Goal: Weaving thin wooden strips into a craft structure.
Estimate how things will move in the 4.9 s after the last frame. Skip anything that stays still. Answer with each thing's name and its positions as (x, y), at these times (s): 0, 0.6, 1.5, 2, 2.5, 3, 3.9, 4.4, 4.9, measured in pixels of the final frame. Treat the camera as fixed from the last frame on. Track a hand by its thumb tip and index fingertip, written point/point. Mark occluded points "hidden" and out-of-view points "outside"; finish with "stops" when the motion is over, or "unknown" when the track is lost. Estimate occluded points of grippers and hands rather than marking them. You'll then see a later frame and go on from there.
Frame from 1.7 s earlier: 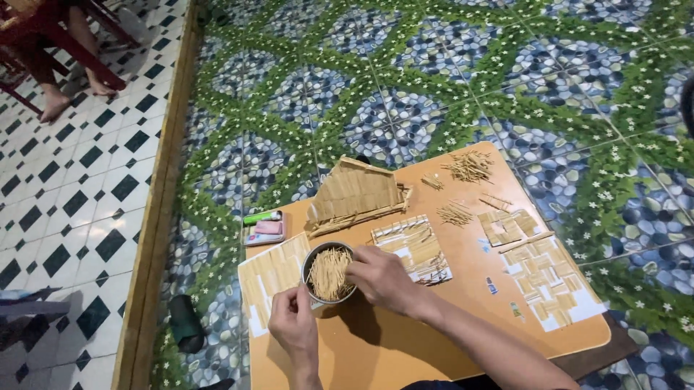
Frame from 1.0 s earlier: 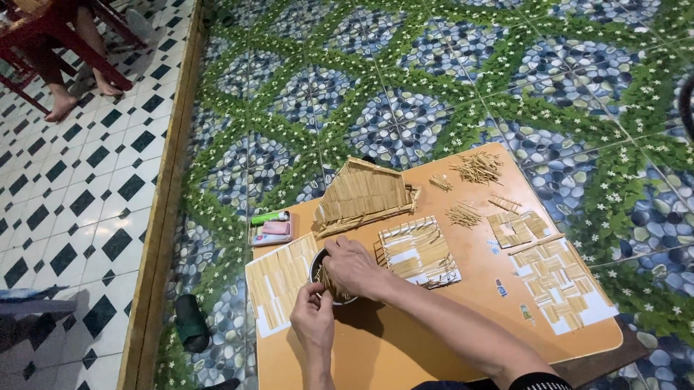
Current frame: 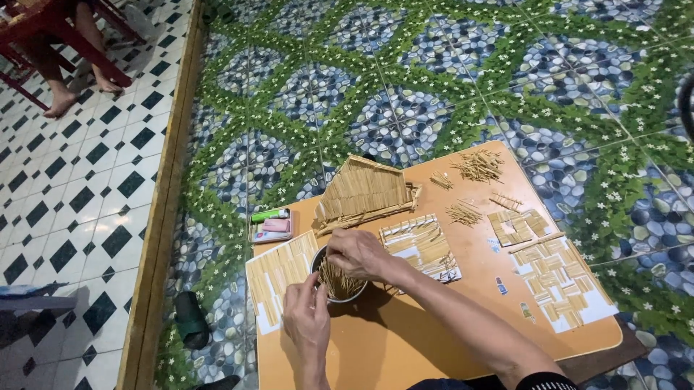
thin wooden stick: hidden (370, 288) (434, 290) (433, 278) (433, 278) (435, 278) hidden hidden hidden
left hand: (323, 287)/(317, 275) (368, 303)/(370, 297) (424, 299)/(425, 294) (422, 288)/(424, 289) (424, 285)/(424, 286) (422, 279)/(422, 271) (425, 284)/(426, 273) stops
right hand: (331, 256)/(336, 256) (378, 283)/(380, 285) (450, 289)/(453, 291) (442, 272)/(444, 269) (443, 269)/(445, 269) (450, 277)/(454, 279) (450, 274)/(454, 273) stops

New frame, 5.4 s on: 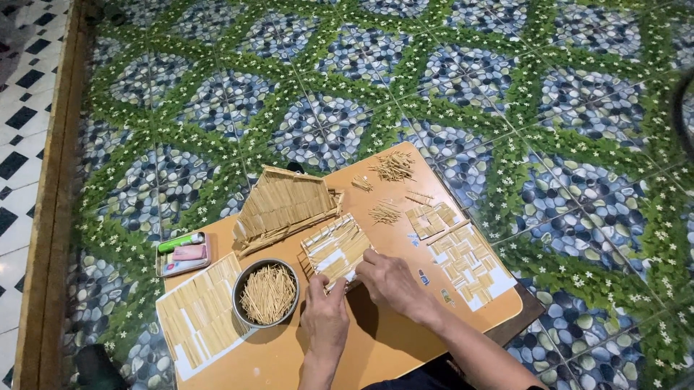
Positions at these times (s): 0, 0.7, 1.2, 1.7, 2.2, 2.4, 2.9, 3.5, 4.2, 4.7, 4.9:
left hand: (337, 293)/(342, 279) (339, 293)/(342, 282) (338, 294)/(342, 282) (337, 293)/(339, 287) (339, 293)/(341, 284) (336, 297)/(340, 289) (341, 292)/(343, 282) (339, 292)/(341, 282) (335, 298)/(329, 274) (336, 295)/(333, 285) (335, 296)/(334, 283)
right hand: (362, 274)/(368, 279) (364, 269)/(368, 274) (363, 268)/(362, 271) (366, 267)/(363, 274) (364, 266)/(358, 272) (359, 266)/(356, 272) (371, 307)/(358, 275) stops

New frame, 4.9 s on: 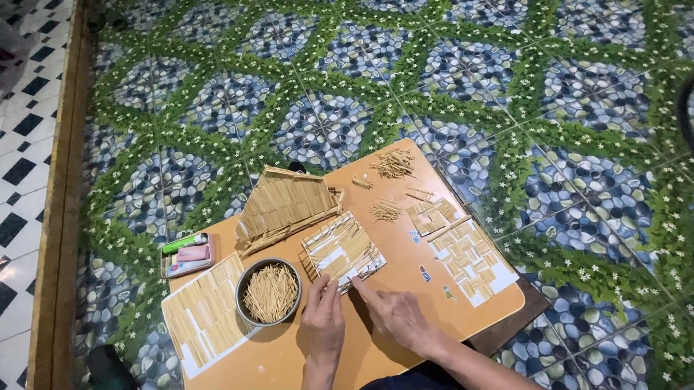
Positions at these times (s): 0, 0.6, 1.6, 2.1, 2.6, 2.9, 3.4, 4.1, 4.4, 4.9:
square stick platform with fence posts: (343, 252) (343, 252) (347, 266) (341, 272) (340, 275) (341, 278) (341, 279) (342, 284) (346, 289) (340, 284)
left hand: (337, 293)/(336, 281) (337, 294)/(337, 280) (325, 311)/(318, 282) (311, 317)/(301, 283) (307, 323)/(300, 286) (307, 328)/(298, 287) (312, 333)/(275, 287) (303, 316)/(325, 285) (314, 326)/(308, 269) (298, 303)/(315, 282)
right hand: (374, 304)/(358, 277) (371, 304)/(349, 280) (381, 256)/(378, 240) (382, 270)/(375, 243) (388, 285)/(380, 256) (390, 288)/(381, 260) (393, 287)/(386, 259) (403, 278)/(395, 250) (404, 270)/(397, 242) (399, 285)/(393, 265)

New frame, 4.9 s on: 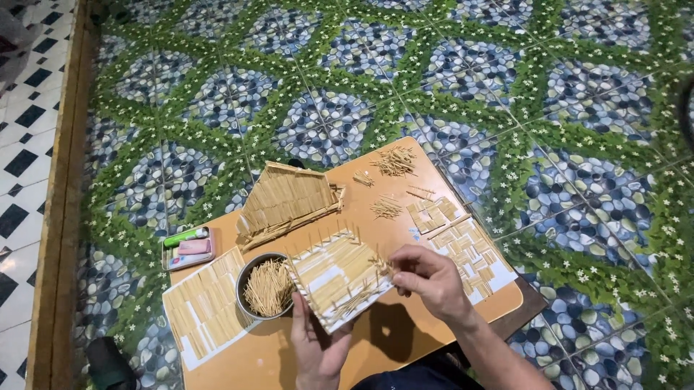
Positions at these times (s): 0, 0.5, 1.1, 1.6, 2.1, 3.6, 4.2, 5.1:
square stick platform with fence posts: (338, 280) (334, 282) (337, 268) (342, 259) (352, 261) stops
left hand: (296, 298)/(314, 277) (337, 308)/(325, 293) (283, 290)/(304, 258) (320, 291)/(316, 260) (320, 282)/(327, 258) (330, 281)/(321, 254) (330, 288)/(317, 259) (341, 311)/(323, 283)
right hand: (397, 280)/(392, 261) (396, 282)/(389, 268) (380, 287)/(374, 250) (367, 298)/(370, 275) (371, 298)/(363, 281) (372, 293)/(365, 289) (373, 287)/(366, 281) (363, 290)/(356, 285)

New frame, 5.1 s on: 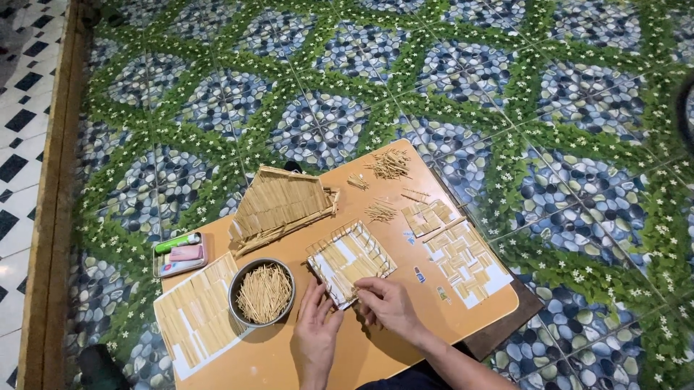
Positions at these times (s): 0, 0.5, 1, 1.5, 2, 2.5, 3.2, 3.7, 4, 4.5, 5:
square stick platform with fence posts: (351, 265) (352, 264) (353, 267) (360, 269) (365, 272) (346, 273) (306, 288) (153, 340) (154, 337) (163, 333) (164, 330)
left hand: (340, 316)/(322, 288) (343, 312)/(336, 299) (344, 311)/(341, 301) (335, 307)/(309, 284) (324, 300)/(331, 280) (300, 312)/(315, 299) (273, 316)/(296, 301) (145, 385)/(161, 376) (144, 384)/(167, 359) (150, 380)/(169, 357) (151, 379)/(171, 354)
right hand: (362, 294)/(354, 289) (361, 295)/(354, 295) (361, 298)/(356, 297) (380, 295)/(375, 286) (398, 278)/(391, 269) (387, 270)/(376, 261) (351, 279)/(335, 273) (277, 290)/(270, 288) (258, 287)/(253, 286) (260, 287)/(252, 282) (251, 289)/(251, 286)

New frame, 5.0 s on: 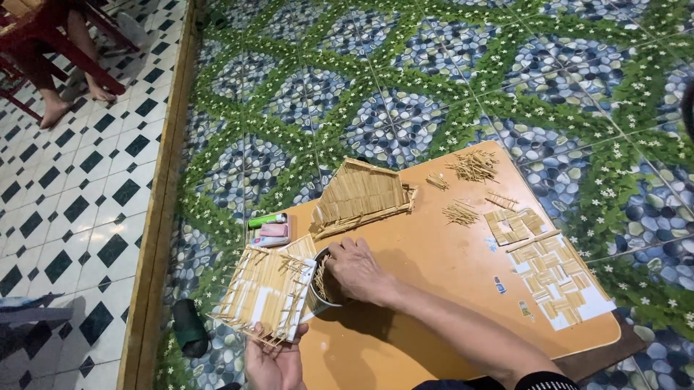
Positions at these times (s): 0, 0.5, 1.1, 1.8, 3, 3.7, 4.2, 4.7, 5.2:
square stick platform with fence posts: (266, 292) (265, 293) (264, 294) (322, 280) (430, 285) stops
white paper sheet with parallel wooden strips: (300, 247) (300, 247) (300, 247) (300, 247) (300, 247) (300, 247) (279, 287) (267, 291) (279, 296)
left hand: (254, 331)/(269, 314) (256, 330)/(272, 314) (254, 331)/(271, 316) (303, 313)/(317, 300) (393, 306)/(391, 293) (297, 307)/(297, 302) (266, 306)/(245, 307) (235, 310)/(228, 306) (248, 310)/(239, 301)
right hand: (339, 270)/(338, 268) (342, 268)/(336, 267) (341, 263)/(335, 265) (409, 274)/(406, 279) (346, 264)/(348, 267) (338, 261)/(339, 261) (341, 257)/(336, 261) (339, 256)/(329, 258) (334, 258)/(320, 258)

